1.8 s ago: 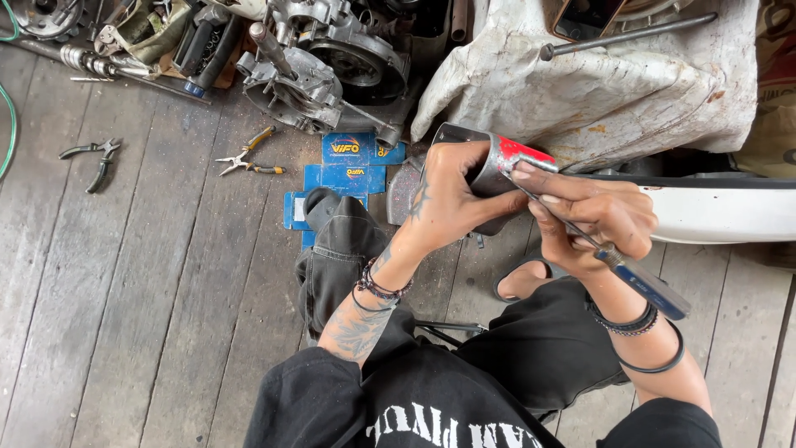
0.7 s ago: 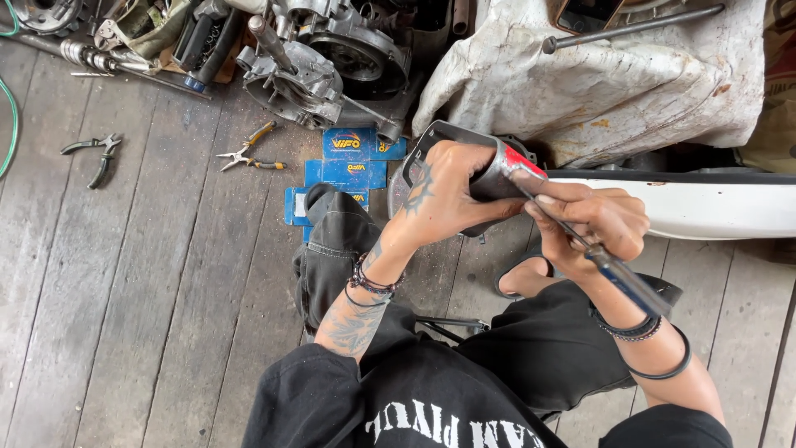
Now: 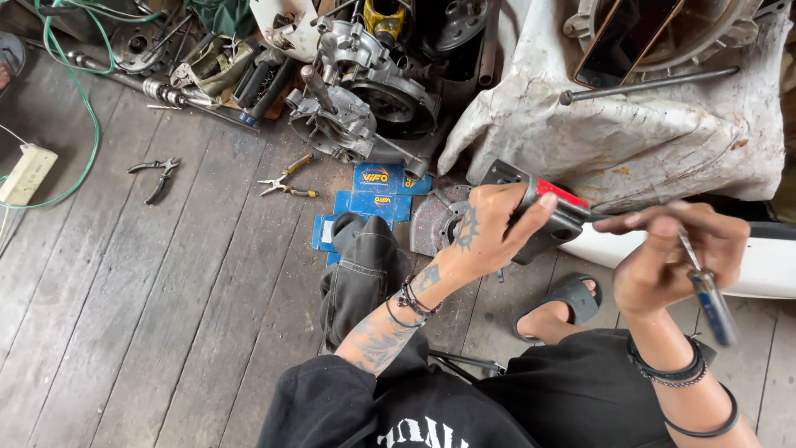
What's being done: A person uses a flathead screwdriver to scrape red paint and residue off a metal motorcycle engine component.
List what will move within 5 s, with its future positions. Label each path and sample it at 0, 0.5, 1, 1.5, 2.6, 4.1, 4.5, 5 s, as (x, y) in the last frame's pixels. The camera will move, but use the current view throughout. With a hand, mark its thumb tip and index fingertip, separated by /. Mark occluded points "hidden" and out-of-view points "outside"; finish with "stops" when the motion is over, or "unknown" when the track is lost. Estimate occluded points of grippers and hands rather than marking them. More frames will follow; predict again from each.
grey metal engine cover with red paint: (537, 214) (560, 227) (589, 250) (567, 266) (563, 235) (616, 204) (524, 190) (428, 188)
blue-handled flathead screwdriver: (696, 271) (615, 257) (661, 261) (631, 253) (628, 213) (685, 214) (583, 193) (481, 193)
left hand: (550, 198)/(517, 221) (543, 175)/(517, 210) (577, 215)/(554, 247) (579, 217)/(611, 224) (521, 160)/(521, 169) (590, 188)/(588, 181) (487, 177)/(480, 163) (393, 162)/(413, 175)
right hand: (671, 220)/(671, 215) (543, 290)/(607, 175) (605, 250)/(614, 201) (590, 235)/(593, 211) (592, 195)/(584, 184) (651, 180)/(666, 181) (538, 176)/(558, 152) (434, 188)/(453, 152)

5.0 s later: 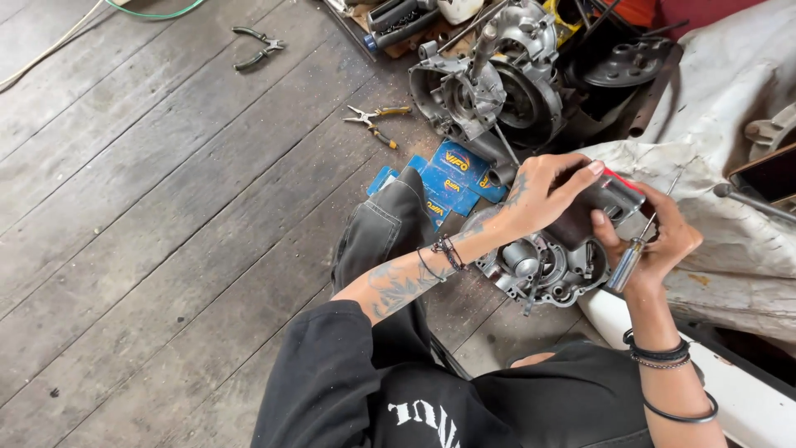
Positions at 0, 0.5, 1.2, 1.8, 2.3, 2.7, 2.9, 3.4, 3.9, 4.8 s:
grey metal engine cover with red paint: (597, 205) (628, 223) (742, 297) (742, 300) (720, 306) (716, 306) (722, 301) (708, 309) (706, 309) (717, 306)
blue-handled flathead screwdriver: (642, 236) (662, 264) (782, 361) outside outside outside outside (778, 414) outside (744, 410)
left hand: (598, 165)/(592, 186) (657, 206)/(629, 209) (745, 253)/(701, 286) (758, 261)/(723, 278) (758, 280)/(724, 286) (757, 281)/(711, 285) (760, 271)/(716, 274) (756, 286)/(708, 284) (757, 287)/(710, 286) (757, 268)/(687, 275)
right hand: (597, 208)/(633, 186) (612, 233)/(652, 207) (717, 312)/(783, 290) outside (773, 379)/(763, 370) (765, 387)/(749, 387) outside/(772, 390) (737, 371)/(738, 370) (776, 398)/(734, 381) (710, 346)/(722, 365)

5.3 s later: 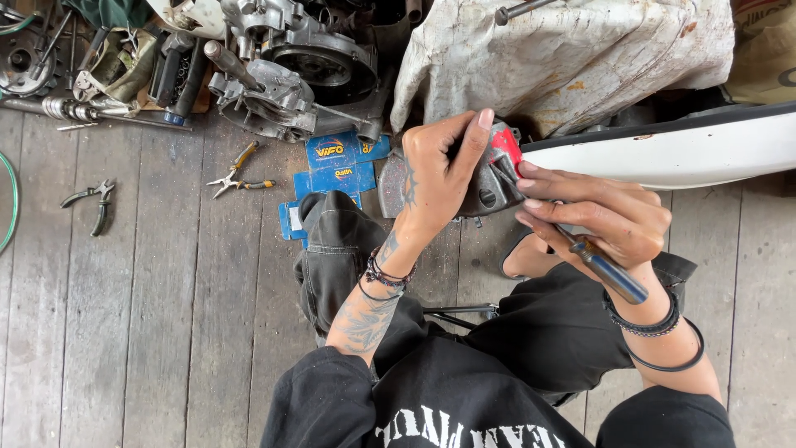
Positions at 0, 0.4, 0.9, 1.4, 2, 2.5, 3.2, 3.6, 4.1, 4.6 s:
grey metal engine cover with red paint: (493, 173) (491, 170) (494, 172) (493, 172) (491, 169) (490, 176) (467, 157) (377, 165) (328, 198) (295, 182)
blue-handled flathead screwdriver: (570, 238) (559, 235) (561, 238) (565, 247) (560, 247) (566, 238) (608, 210) (475, 174) (388, 130) (377, 106)
left hand: (487, 115)/(455, 160) (485, 113)/(458, 159) (487, 116)/(458, 161) (487, 118)/(455, 162) (482, 115)/(453, 160) (484, 121)/(455, 164) (485, 136)/(463, 151) (365, 148)/(363, 145) (314, 163)/(278, 131) (300, 159)/(296, 143)
right hand: (516, 207)/(532, 210) (522, 193)/(533, 202) (526, 192)/(538, 209) (523, 208)/(537, 221) (520, 209)/(531, 219) (514, 204)/(530, 212) (571, 158)/(584, 173) (426, 164)/(425, 167) (372, 104)/(365, 139) (349, 79)/(356, 121)

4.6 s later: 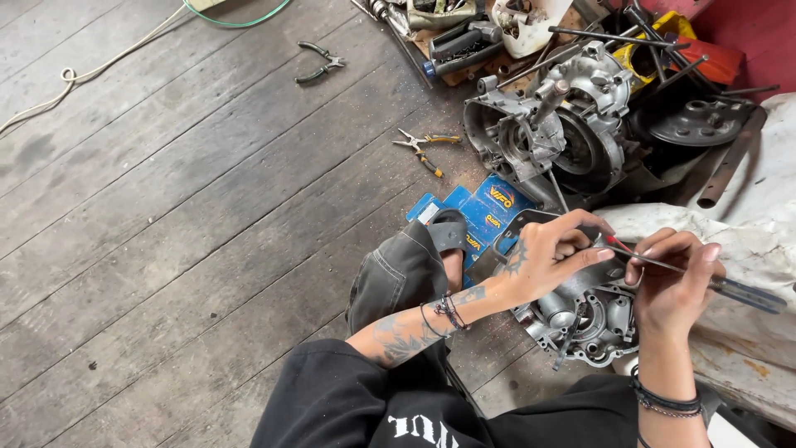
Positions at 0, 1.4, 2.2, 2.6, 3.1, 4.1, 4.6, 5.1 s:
grey metal engine cover with red paint: (575, 255) (682, 309) (707, 348) (720, 359) (737, 371) outside outside outside
blue-handled flathead screwdriver: (699, 277) (737, 395) (741, 401) (748, 400) (759, 409) outside outside outside
left hand: (611, 254)/(607, 234) (714, 330)/(670, 294) (754, 355)/(697, 304) (755, 344)/(714, 317) (758, 339)/(736, 322) outside/(740, 375) (767, 332)/(741, 357) (778, 359)/(785, 329)
right hand: (712, 248)/(651, 259) (699, 369)/(727, 348) (662, 394)/(760, 339) (671, 392)/(773, 343) (684, 388)/(772, 355) outside (781, 445)/outside (780, 445)/outside

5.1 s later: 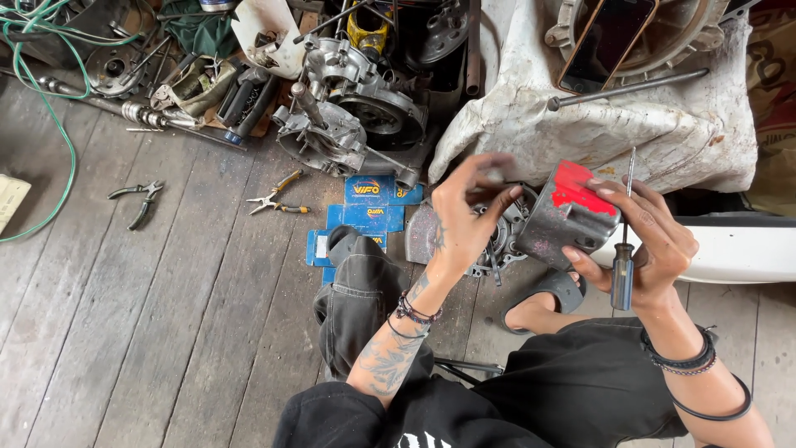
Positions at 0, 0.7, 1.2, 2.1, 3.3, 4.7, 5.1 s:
grey metal engine cover with red paint: (568, 217) (567, 215) (555, 213) (559, 213) (506, 197) (412, 186) (443, 187)
blue-handled flathead screwdriver: (624, 236) (619, 236) (596, 248) (605, 248) (548, 222) (457, 212) (492, 204)
left hand: (525, 186)/(512, 162) (554, 210)/(530, 209) (527, 184)/(498, 220) (547, 221)/(522, 218) (486, 202)/(463, 212) (403, 206)/(400, 204) (445, 191)/(437, 202)
right hand: (565, 246)/(604, 192) (560, 246)/(600, 191) (545, 256)/(578, 209) (554, 254)/(587, 206) (500, 230)/(530, 182) (410, 224)/(422, 172) (444, 221)/(462, 167)

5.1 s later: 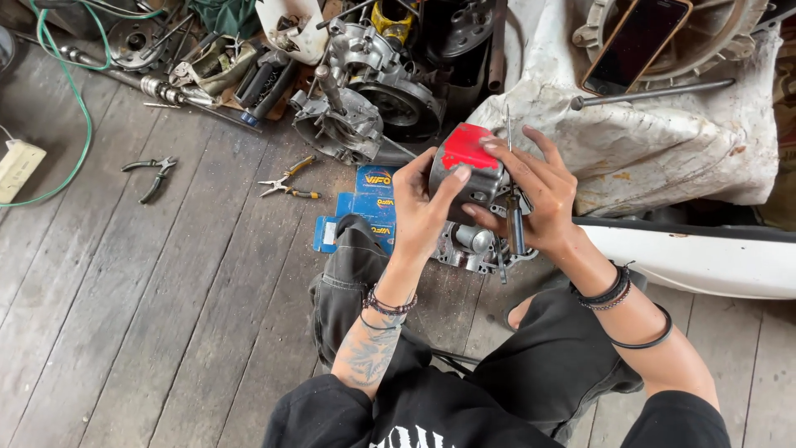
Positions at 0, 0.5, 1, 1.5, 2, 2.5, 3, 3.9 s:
grey metal engine cover with red paint: (466, 171) (512, 190) (554, 207) (541, 189) (464, 194) (410, 196) (422, 194) (427, 189)
blue-handled flathead screwdriver: (514, 190) (626, 204) (617, 210) (616, 202) (577, 164) (519, 173) (512, 159) (517, 158)
left hand: (469, 174)/(459, 184) (531, 175)/(504, 181) (553, 164)/(548, 124) (543, 168)/(545, 172) (465, 166)/(476, 170) (413, 174)/(420, 182) (427, 174)/(435, 174) (426, 173)/(411, 121)
right hand: (463, 205)/(486, 151) (618, 217)/(597, 129) (575, 200)/(579, 172) (585, 200)/(567, 184) (579, 144)/(542, 160) (508, 177)/(500, 160) (509, 158)/(501, 157) (496, 154)/(492, 159)

